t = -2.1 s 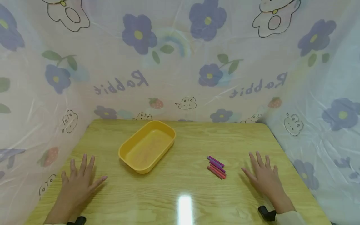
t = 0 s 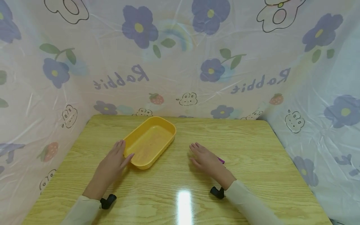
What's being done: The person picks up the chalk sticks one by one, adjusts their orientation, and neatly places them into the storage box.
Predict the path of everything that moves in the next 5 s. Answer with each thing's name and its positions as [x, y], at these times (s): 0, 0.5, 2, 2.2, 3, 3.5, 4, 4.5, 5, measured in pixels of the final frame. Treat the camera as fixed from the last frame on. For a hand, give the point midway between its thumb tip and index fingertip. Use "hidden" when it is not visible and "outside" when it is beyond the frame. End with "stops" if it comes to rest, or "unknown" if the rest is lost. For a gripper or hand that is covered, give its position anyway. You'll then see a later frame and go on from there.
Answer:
left hand: [129, 149] [133, 146] [136, 138] [136, 138] [136, 138] [138, 138] [138, 137] [139, 137] [142, 136]
right hand: [192, 153] [178, 149] unknown

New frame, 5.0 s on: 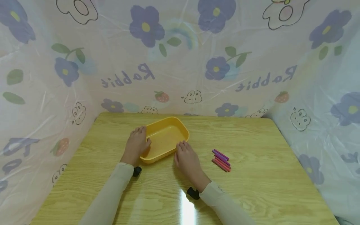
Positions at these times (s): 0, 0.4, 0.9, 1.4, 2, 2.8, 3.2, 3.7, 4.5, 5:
yellow plastic storage box: [160, 139] [162, 141] [165, 146] [169, 149] stops
left hand: [149, 133] [150, 133] [155, 134] [160, 135] stops
right hand: [178, 150] [178, 153] [177, 166] [178, 172] [180, 174] [230, 150] [227, 152] [224, 154] stops

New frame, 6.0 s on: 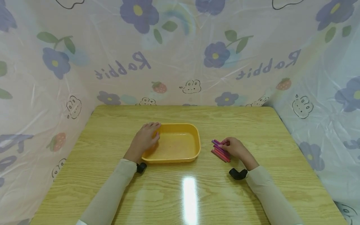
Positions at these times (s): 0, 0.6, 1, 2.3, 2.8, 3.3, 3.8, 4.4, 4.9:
magenta chalk stick: [220, 144] [222, 140] [222, 137] [208, 135] [196, 139] [184, 141] [172, 143] [165, 143] [159, 142]
left hand: [161, 129] [161, 129] [160, 129] [150, 142] [149, 148] [149, 149] unknown
right hand: [222, 146] [224, 142] [223, 138] [209, 136] [196, 140] [186, 142] [173, 143] [165, 144] [158, 143]

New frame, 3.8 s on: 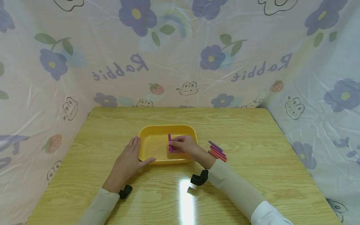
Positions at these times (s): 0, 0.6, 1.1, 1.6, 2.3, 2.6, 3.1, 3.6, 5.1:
magenta chalk stick: [170, 143] [162, 144] [156, 143] [155, 145] [154, 147] [155, 147] [154, 148] [147, 151] [147, 151]
right hand: [170, 144] [163, 145] [156, 144] [154, 146] [153, 148] [154, 148] [154, 148] [154, 148] [169, 130]

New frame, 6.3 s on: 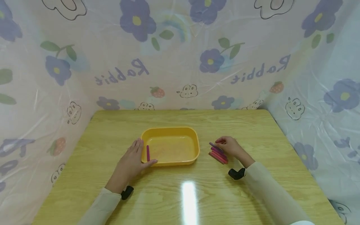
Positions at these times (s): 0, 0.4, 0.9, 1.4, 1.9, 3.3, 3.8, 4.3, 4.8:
light purple chalk stick: [217, 148] [217, 147] [216, 147] [217, 147] [216, 146] [220, 138] [219, 134] [214, 134] [209, 135]
right hand: [217, 144] [217, 146] [217, 147] [218, 148] [217, 148] [221, 136] [220, 134] [216, 133] [210, 134]

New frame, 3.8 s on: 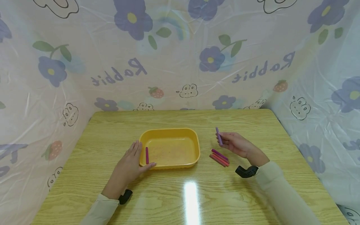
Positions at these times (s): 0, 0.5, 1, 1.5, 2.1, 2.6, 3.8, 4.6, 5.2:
light purple chalk stick: [219, 136] [215, 136] [210, 137] [203, 139] [192, 145] [183, 146] [163, 148] [153, 147] [154, 149]
right hand: [221, 135] [216, 135] [211, 136] [204, 139] [193, 144] [183, 145] [163, 147] [153, 147] [153, 149]

